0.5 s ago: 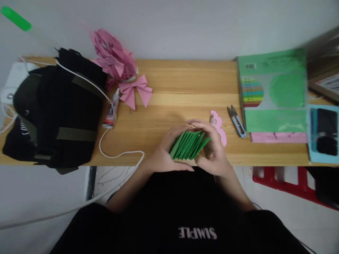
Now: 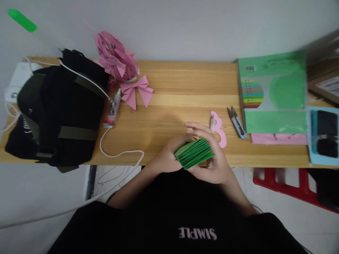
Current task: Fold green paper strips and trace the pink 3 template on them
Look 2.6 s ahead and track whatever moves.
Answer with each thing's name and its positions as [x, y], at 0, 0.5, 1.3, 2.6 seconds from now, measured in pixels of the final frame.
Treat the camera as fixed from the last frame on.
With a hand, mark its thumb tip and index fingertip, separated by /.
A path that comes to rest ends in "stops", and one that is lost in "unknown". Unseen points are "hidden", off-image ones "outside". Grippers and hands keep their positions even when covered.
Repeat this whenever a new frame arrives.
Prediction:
accordion-folded green paper stack: [194, 153] [199, 144] [213, 130] [204, 105]
left hand: [195, 156]/[198, 145] [202, 146]/[204, 138] [206, 144]/[210, 131] [213, 135]/[203, 114]
right hand: [183, 166]/[187, 133] [177, 153]/[200, 125] [202, 127]/[211, 114] [197, 91]/[204, 96]

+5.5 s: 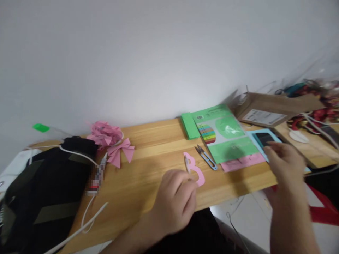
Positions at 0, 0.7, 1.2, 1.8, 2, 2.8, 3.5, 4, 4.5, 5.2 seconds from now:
left hand: [197, 193]/[198, 185] [223, 161]/[222, 156] [228, 159]/[229, 160] [230, 158]/[230, 156] [229, 158]/[229, 156] [229, 159]/[231, 156] [229, 157]/[229, 157] [230, 157]/[228, 157] [235, 157]/[230, 161] [278, 179]/[274, 184]
right hand: [261, 145]/[267, 142] [256, 157]/[252, 152] [245, 161]/[242, 160] [250, 160]/[251, 159] [254, 160]/[253, 159] [252, 160]/[252, 158] [253, 161]/[253, 157] [253, 161]/[252, 157] [257, 162]/[252, 157] unknown

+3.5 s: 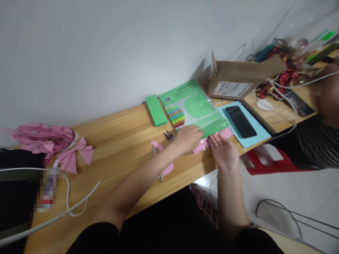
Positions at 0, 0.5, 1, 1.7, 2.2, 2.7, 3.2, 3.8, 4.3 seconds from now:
green paper sheet: hidden hidden hidden [239, 145] [228, 142] [230, 143] [227, 145] [164, 140] [122, 137]
plastic pack of green paper: [191, 110] [191, 110] [191, 109] [188, 113] [188, 113] [188, 113] [188, 113] [213, 131] [192, 113]
left hand: [198, 138]/[199, 138] [199, 138]/[198, 138] [203, 137]/[200, 141] [230, 157]/[228, 162] [214, 163]/[212, 160] [217, 168]/[215, 159] [212, 162]/[210, 167] unknown

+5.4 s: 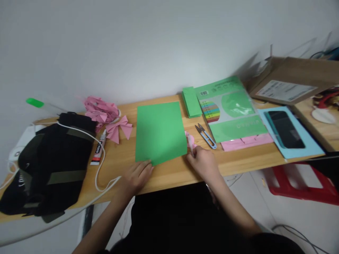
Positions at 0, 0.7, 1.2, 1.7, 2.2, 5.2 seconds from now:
green paper sheet: [160, 132] [151, 116] stops
left hand: [151, 167]/[154, 167] [218, 140]/[217, 141] [230, 140]/[229, 132] [234, 137]/[234, 135] [234, 135]/[231, 137] unknown
right hand: [191, 153]/[193, 155] [249, 143]/[247, 138] [245, 145]/[242, 140] [242, 144]/[240, 138] [245, 143]/[240, 138] unknown

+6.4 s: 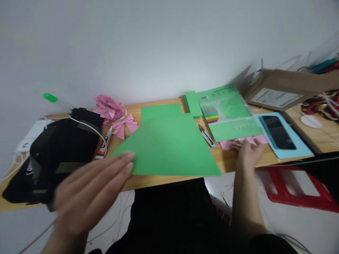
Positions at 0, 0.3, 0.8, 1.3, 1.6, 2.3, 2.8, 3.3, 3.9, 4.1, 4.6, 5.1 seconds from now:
green paper sheet: [167, 146] [163, 143] [159, 152] [154, 159] [154, 156] [152, 153] [148, 123] [153, 122] [162, 127] [157, 123] [164, 111] [157, 111]
plastic pack of green paper: [227, 113] [219, 95] stops
clear pen: [191, 150] [192, 152] [188, 142] [198, 138] stops
left hand: [126, 180]/[142, 173] [144, 177]/[150, 177] [144, 176]/[147, 180] [138, 150]/[139, 154] [137, 148]/[138, 152] [144, 128]/[142, 117] [132, 94]/[137, 96] [146, 108]/[156, 104] [156, 109]/[163, 108] [154, 99]/[156, 108] [159, 96]/[159, 100] [148, 96]/[151, 79]
right hand: [243, 138]/[251, 137] [195, 148]/[198, 150] [190, 152]/[192, 154] [200, 146]/[206, 149] [178, 144]/[179, 147] [173, 130]/[179, 133] [173, 92]/[176, 93] [162, 107]/[163, 112] [168, 113]/[178, 122] [174, 103]/[176, 109] [172, 94]/[173, 103] [167, 99]/[170, 106]

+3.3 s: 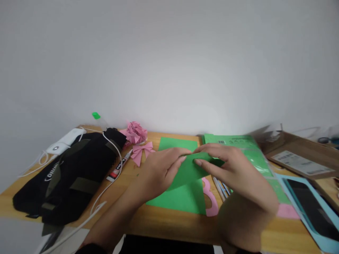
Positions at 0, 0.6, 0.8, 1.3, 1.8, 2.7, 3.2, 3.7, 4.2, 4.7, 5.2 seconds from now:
green paper sheet: [185, 171] [192, 178] [190, 174] [198, 165] [192, 163] [190, 161] [190, 161] [190, 162] [190, 163] [190, 162] [191, 168]
left hand: [183, 157]/[191, 155] [190, 159]/[196, 159] [191, 151]/[190, 158] [195, 149]/[196, 153] [186, 147]/[193, 137] [186, 145]/[187, 155] [186, 144]/[179, 161] [185, 144]/[182, 160] [186, 144]/[183, 160] [186, 145]/[188, 158] [189, 146]/[187, 164]
right hand: [197, 160]/[195, 163] [199, 165]/[207, 176] [208, 159]/[209, 164] [207, 151]/[206, 157] [202, 153]/[204, 161] [199, 160]/[201, 163] [200, 158]/[202, 164] [201, 158]/[202, 163] [200, 158]/[201, 163] [199, 158]/[201, 163] [201, 157]/[203, 153]

